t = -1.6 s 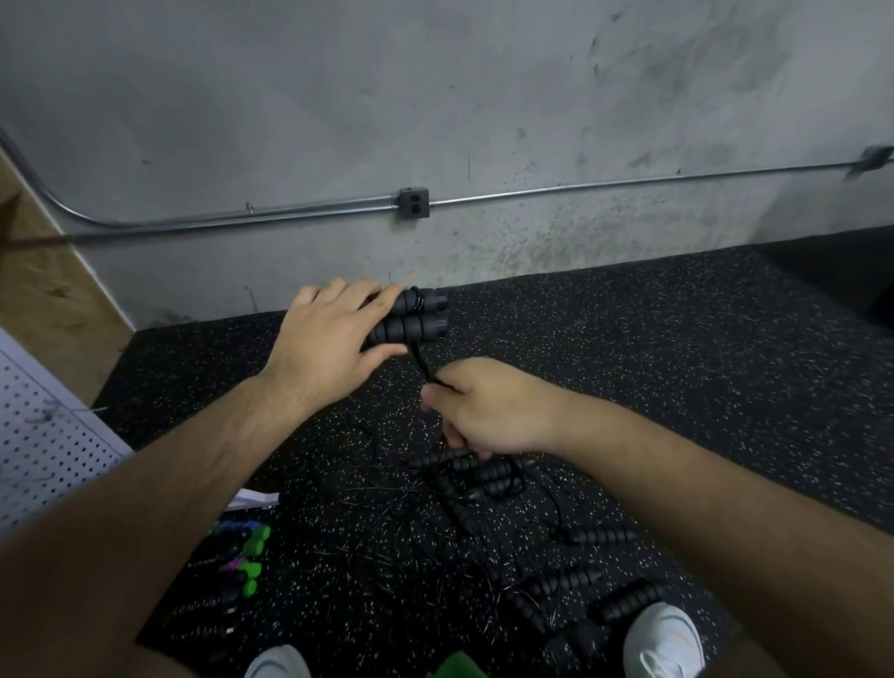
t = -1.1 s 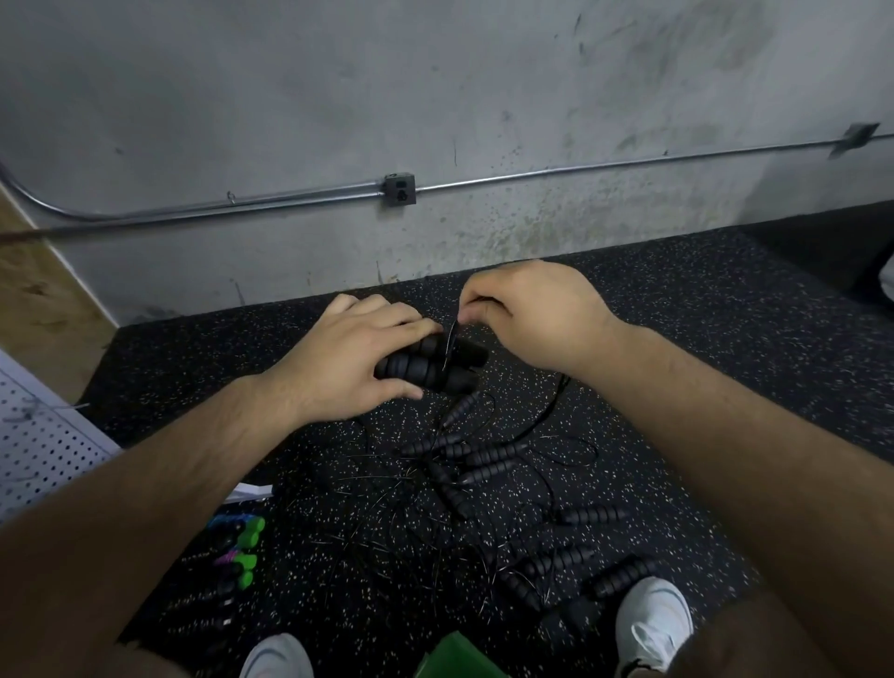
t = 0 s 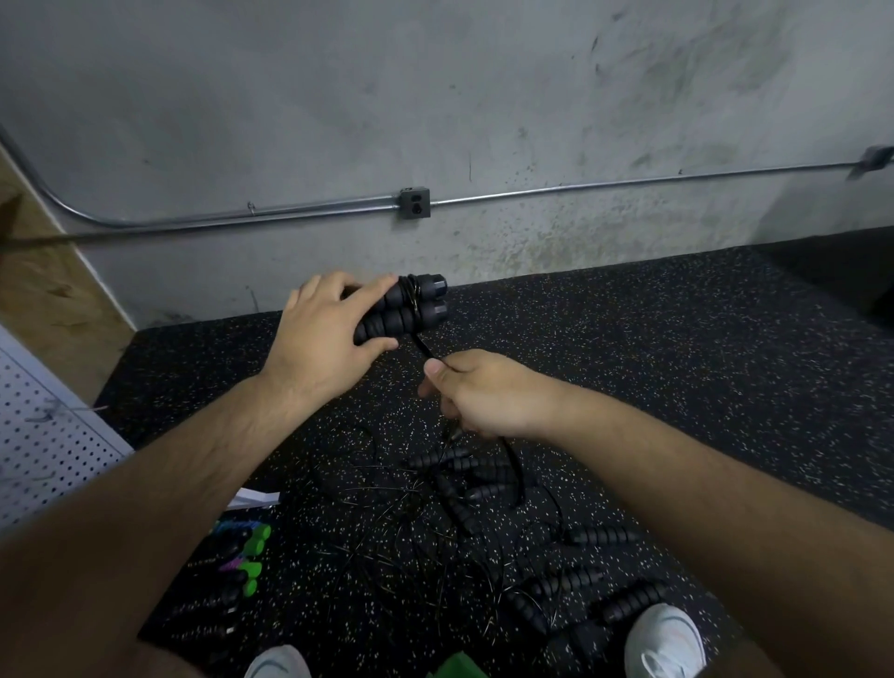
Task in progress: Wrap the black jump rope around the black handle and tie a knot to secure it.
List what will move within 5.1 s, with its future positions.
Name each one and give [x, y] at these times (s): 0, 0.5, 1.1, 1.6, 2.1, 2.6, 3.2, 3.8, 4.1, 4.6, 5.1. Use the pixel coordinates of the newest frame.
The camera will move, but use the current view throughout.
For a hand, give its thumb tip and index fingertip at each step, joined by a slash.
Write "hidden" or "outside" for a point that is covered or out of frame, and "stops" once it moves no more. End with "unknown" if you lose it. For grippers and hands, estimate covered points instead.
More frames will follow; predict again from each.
black jump rope with foam handles: [398, 310] [426, 361] [468, 362] [430, 317] [423, 352] [480, 386] [425, 335] [434, 388] [479, 415] [455, 338] [421, 365]
left hand: [394, 340]/[389, 273] [416, 385]/[430, 318] [457, 407]/[469, 322] [421, 351]/[410, 279] [406, 375]/[424, 310] [453, 418]/[475, 345] [409, 365]/[405, 298] [413, 409]/[435, 354] [455, 446]/[481, 383] [441, 378]/[435, 302] [393, 389]/[413, 327]
right hand: [426, 363]/[429, 402] [460, 329]/[464, 342] [489, 334]/[489, 337] [435, 369]/[439, 394] [459, 355]/[476, 376] [498, 331]/[495, 334] [421, 407]/[438, 437] [466, 325]/[472, 338] [493, 330]/[492, 339] [453, 380]/[456, 403] [444, 380]/[466, 405]

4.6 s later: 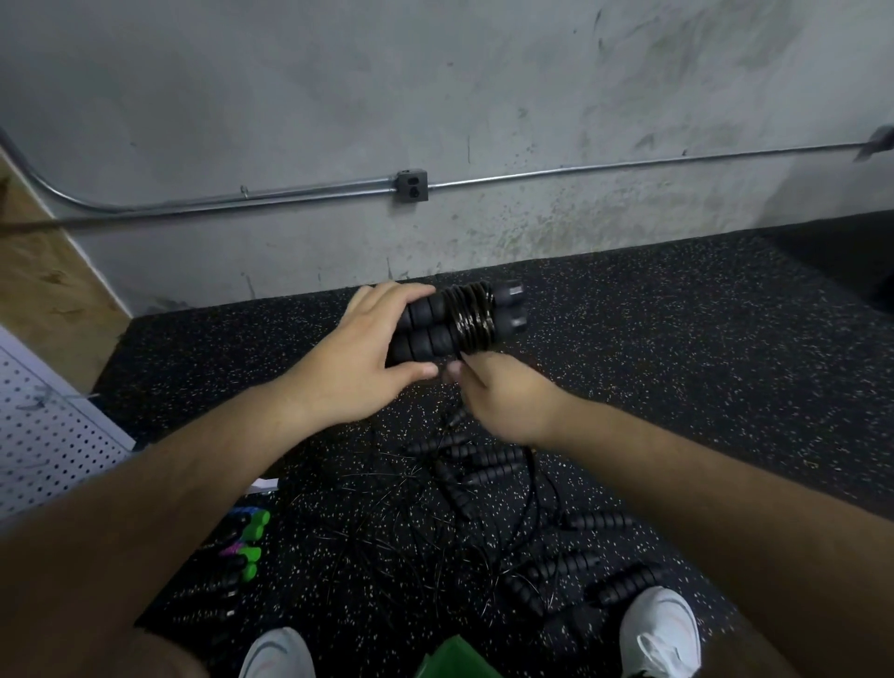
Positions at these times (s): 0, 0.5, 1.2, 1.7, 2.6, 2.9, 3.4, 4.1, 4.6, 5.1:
black jump rope with foam handles: [450, 323] [415, 351] [491, 342] [424, 318] [507, 370] [456, 271] [423, 256] [436, 270] [420, 255] [416, 257]
left hand: [435, 364]/[429, 286] [388, 375]/[408, 312] [454, 384]/[463, 303] [389, 346]/[395, 280] [468, 401]/[483, 309] [453, 324]/[426, 255] [416, 284]/[424, 221] [423, 293]/[428, 236] [403, 266]/[403, 218] [399, 264]/[400, 217]
right hand: [447, 367]/[451, 390] [438, 367]/[459, 392] [488, 351]/[495, 374] [399, 408]/[410, 431] [498, 300]/[488, 308] [446, 337]/[441, 357] [430, 282]/[438, 281] [455, 282]/[445, 232] [492, 296]/[491, 295] [465, 319]/[459, 317]

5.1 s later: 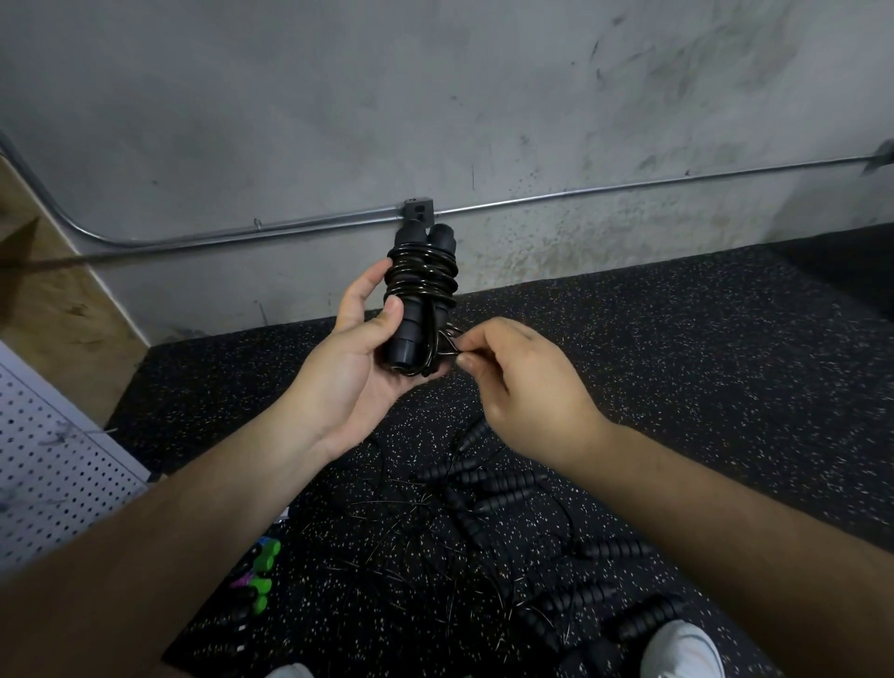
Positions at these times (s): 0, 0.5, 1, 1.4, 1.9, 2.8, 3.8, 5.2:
black jump rope with foam handles: [419, 296] [419, 295] [413, 290] [426, 302] [437, 365] [474, 386] [360, 371] [218, 662]
left hand: [403, 304]/[403, 259] [403, 304]/[401, 257] [391, 296]/[391, 250] [417, 323]/[413, 265] [435, 333]/[453, 317] [442, 390]/[444, 343] [331, 399]/[345, 335] [192, 674]/[190, 638]
right hand: [468, 356]/[462, 353] [453, 361]/[449, 360] [442, 348]/[435, 324] [445, 354]/[443, 341] [443, 337]/[450, 338] [488, 301]/[495, 318] [363, 398]/[361, 339] [206, 672]/[211, 635]

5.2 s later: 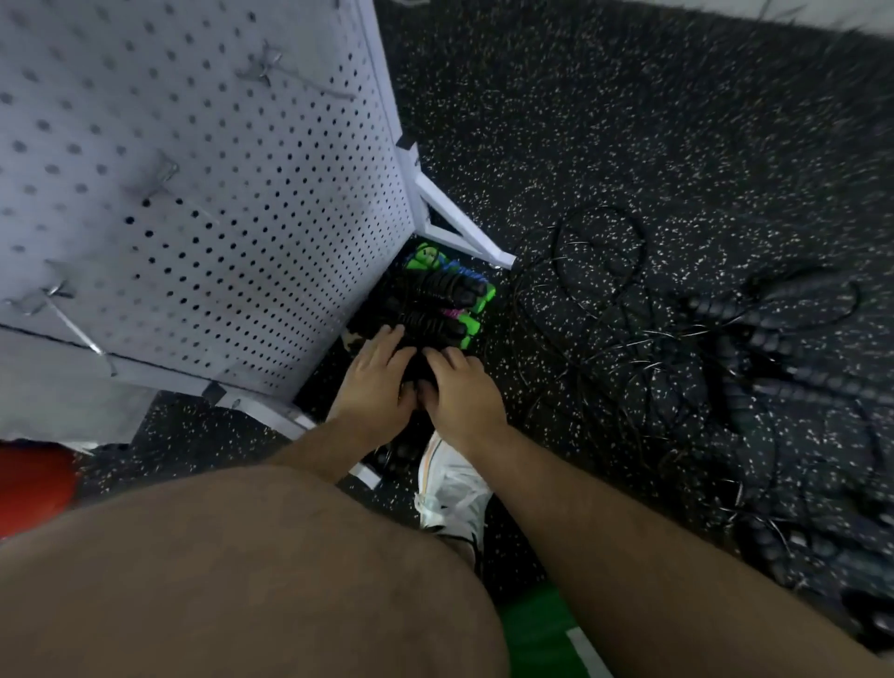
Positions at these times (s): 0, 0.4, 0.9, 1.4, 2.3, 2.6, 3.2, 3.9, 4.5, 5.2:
black jump rope with foam handles: [415, 369] [406, 324] [406, 324] [406, 324] hidden hidden hidden hidden hidden hidden
black jump rope with foam handles: [670, 440] [670, 440] [670, 440] [687, 432] outside outside outside outside outside outside
left hand: [409, 379]/[409, 344] [565, 384]/[560, 351] [655, 451]/[673, 422] [702, 460]/[692, 446] unknown
right hand: [422, 385]/[428, 353] [575, 386]/[574, 349] [706, 488]/[699, 462] [756, 436]/[738, 436] unknown

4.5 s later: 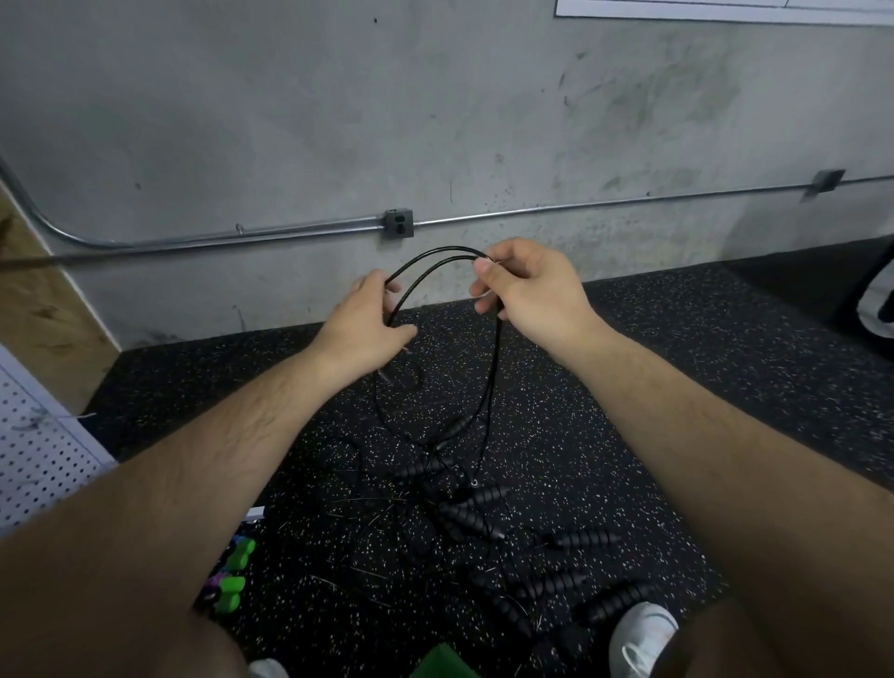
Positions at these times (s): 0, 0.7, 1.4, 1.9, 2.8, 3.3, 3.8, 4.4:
black jump rope with foam handles: [440, 343] [446, 320] [411, 319] [429, 346] [428, 367] [448, 368] [438, 371] [437, 372]
left hand: [419, 324]/[404, 292] [376, 266]/[381, 295] [377, 277]/[378, 263] [405, 269]/[421, 282] [435, 283]/[439, 296] [450, 348]/[459, 352] [432, 265]/[451, 280] [441, 317]/[453, 321]
right hand: [483, 262]/[479, 265] [534, 258]/[535, 258] [458, 292]/[452, 302] [425, 324]/[417, 318] [421, 359]/[421, 359] [451, 268]/[448, 279] [425, 347]/[425, 351] [437, 308]/[441, 308]

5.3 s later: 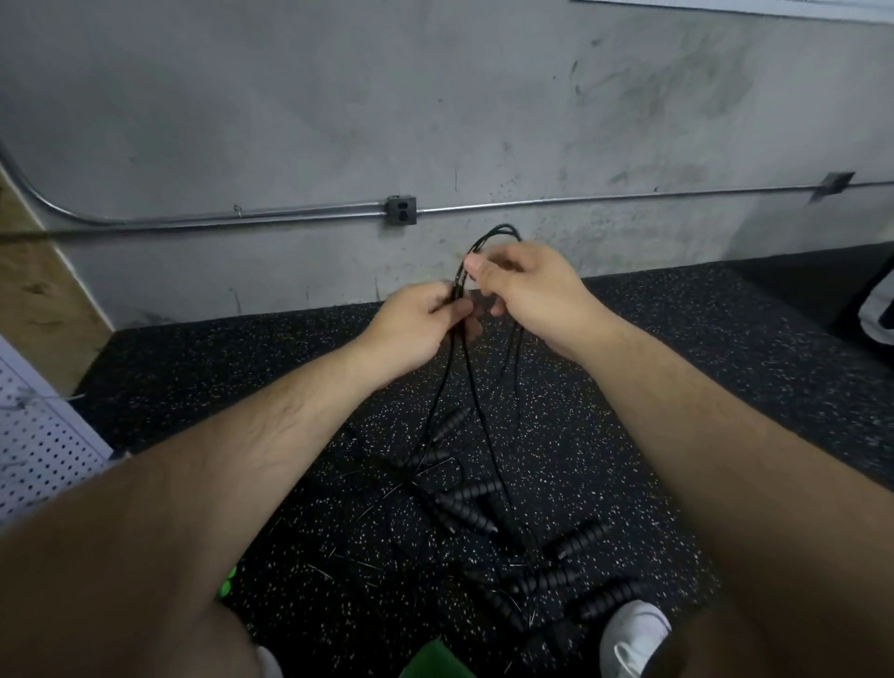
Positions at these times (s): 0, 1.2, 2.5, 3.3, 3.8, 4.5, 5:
black jump rope with foam handles: [462, 356] [453, 368] [436, 383] [432, 382] [443, 365] [436, 368] [433, 338]
left hand: [467, 302]/[483, 309] [444, 272]/[462, 277] [444, 339]/[454, 332] [440, 285]/[449, 295] [442, 324]/[451, 324] [439, 318]/[438, 325] [422, 281]/[427, 297]
right hand: [470, 261]/[468, 267] [445, 342]/[440, 331] [445, 289]/[450, 305] [423, 347]/[436, 354] [438, 299]/[439, 310] [450, 316]/[435, 310] [392, 374]/[476, 308]

